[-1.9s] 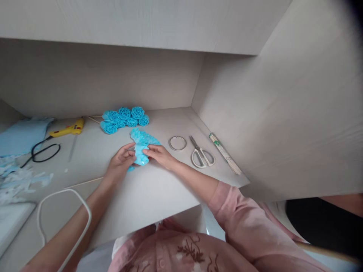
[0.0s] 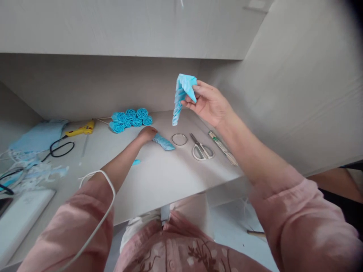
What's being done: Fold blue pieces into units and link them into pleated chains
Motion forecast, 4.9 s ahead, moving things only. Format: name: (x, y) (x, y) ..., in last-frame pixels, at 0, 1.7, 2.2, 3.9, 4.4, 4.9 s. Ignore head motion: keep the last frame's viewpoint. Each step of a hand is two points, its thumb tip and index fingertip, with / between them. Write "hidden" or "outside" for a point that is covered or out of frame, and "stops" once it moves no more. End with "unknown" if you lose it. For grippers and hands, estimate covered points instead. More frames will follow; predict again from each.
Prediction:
long blue pleated chain: (183, 89) (145, 159) stops
thin white tape roll: (180, 139) (180, 139) (180, 139) (174, 138) (174, 137) (168, 138)
white-handled scissors: (200, 147) (200, 147) (196, 140) (189, 138) stops
right hand: (190, 82)/(188, 88) (196, 138)/(193, 131) (198, 144)/(193, 135) (174, 145)/(171, 128) (174, 143)/(172, 127) (166, 136)/(162, 128)

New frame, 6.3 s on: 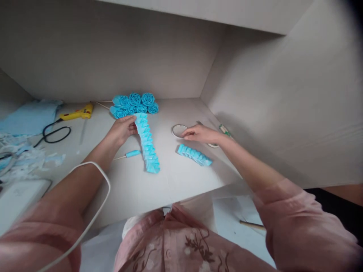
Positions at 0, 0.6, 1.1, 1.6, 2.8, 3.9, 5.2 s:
short blue pleated chain: (195, 155) (197, 157) (164, 143) stops
left hand: (138, 117)/(138, 119) (139, 120)/(139, 123) (140, 120)/(141, 123) (140, 118)/(141, 123) (143, 121)/(142, 127) (140, 118)/(138, 122) (148, 124)/(144, 127)
right hand: (185, 138)/(181, 139) (184, 145)/(179, 146) (170, 129)/(168, 131) (144, 113)/(145, 117) (143, 117)/(152, 123) (146, 113)/(150, 122) (153, 120)/(158, 128)

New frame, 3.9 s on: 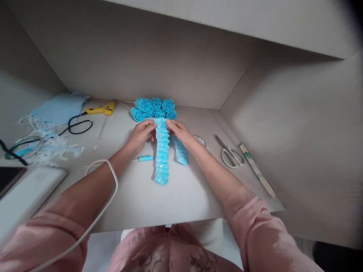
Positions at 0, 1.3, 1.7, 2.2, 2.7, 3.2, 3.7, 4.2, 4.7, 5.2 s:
long blue pleated chain: (162, 150) (166, 150) (167, 144) (165, 141) (168, 139) (167, 137) (166, 136) (167, 133) stops
left hand: (159, 125)/(155, 128) (166, 132)/(161, 134) (163, 127)/(162, 128) (166, 131)/(162, 124) (166, 135)/(164, 122) (163, 127)/(161, 119) (165, 132)/(162, 118) (166, 134)/(164, 119) (163, 129)/(161, 119) (166, 136)/(164, 119)
right hand: (166, 121)/(167, 129) (171, 129)/(174, 137) (168, 132)/(173, 136) (168, 133)/(169, 136) (169, 133)/(172, 138) (168, 133)/(172, 138) (172, 130)/(172, 136) (168, 134)/(172, 139) stops

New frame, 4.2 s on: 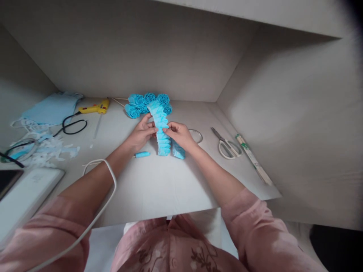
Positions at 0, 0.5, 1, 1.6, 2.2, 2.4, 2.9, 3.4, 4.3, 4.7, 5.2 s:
long blue pleated chain: (162, 128) (160, 128) (161, 128) (160, 124) (160, 124) (158, 122) (160, 122) (159, 119) (159, 118) (159, 118) (170, 127)
left hand: (160, 129)/(158, 115) (157, 124)/(154, 114) (161, 131)/(158, 114) (158, 128)/(155, 113) (158, 129)/(154, 111) (157, 125)/(154, 110) (160, 131)/(156, 111) (156, 123)/(154, 110) (160, 130)/(154, 108) (161, 131)/(154, 108) (163, 140)/(167, 122)
right hand: (163, 129)/(167, 134) (162, 130)/(164, 134) (163, 129)/(167, 134) (163, 128)/(167, 132) (166, 124)/(168, 133) (163, 128)/(166, 133) (163, 128)/(168, 134) (162, 129)/(167, 134) (162, 130)/(160, 117) (166, 125)/(163, 115) (185, 108)/(166, 117)

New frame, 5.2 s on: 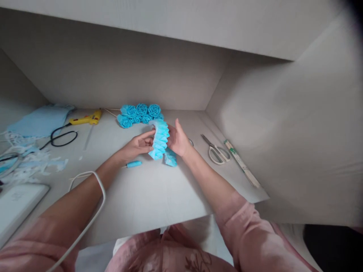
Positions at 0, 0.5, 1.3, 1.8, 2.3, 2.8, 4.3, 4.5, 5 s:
long blue pleated chain: (161, 136) (163, 126) (147, 144) (147, 143) (148, 143) (153, 141) (155, 139) (157, 139) (156, 135)
left hand: (154, 150)/(158, 132) (144, 131)/(157, 135) (142, 128)/(145, 129) (138, 123)/(145, 126) (145, 120)/(147, 122) (152, 116)/(150, 118) (150, 118)/(149, 121) (150, 117)/(151, 122) (149, 118)/(147, 121)
right hand: (174, 118)/(157, 127) (166, 129)/(163, 116) (155, 131)/(151, 125) (150, 122)/(149, 119) (148, 115)/(145, 109) (156, 115)/(152, 108) (155, 118)/(155, 107) stops

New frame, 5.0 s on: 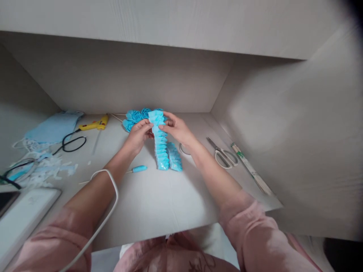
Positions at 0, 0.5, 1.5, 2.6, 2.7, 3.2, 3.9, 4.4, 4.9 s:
long blue pleated chain: (161, 140) (160, 136) (165, 138) (167, 137) (166, 137) (164, 136) (152, 120) (158, 123) (161, 127)
left hand: (153, 123)/(152, 126) (156, 125)/(152, 128) (164, 130)/(161, 131) (164, 135)/(164, 127) (163, 134)/(163, 124) (162, 133)/(161, 121) (154, 126)/(147, 109) (157, 130)/(151, 109) (159, 132)/(155, 111)
right hand: (158, 125)/(159, 112) (163, 118)/(161, 111) (171, 123)/(169, 117) (172, 131)/(170, 137) (172, 130)/(168, 138) (169, 133)/(168, 139) (164, 142)/(161, 139) (164, 141)/(161, 137) (167, 136)/(161, 139)

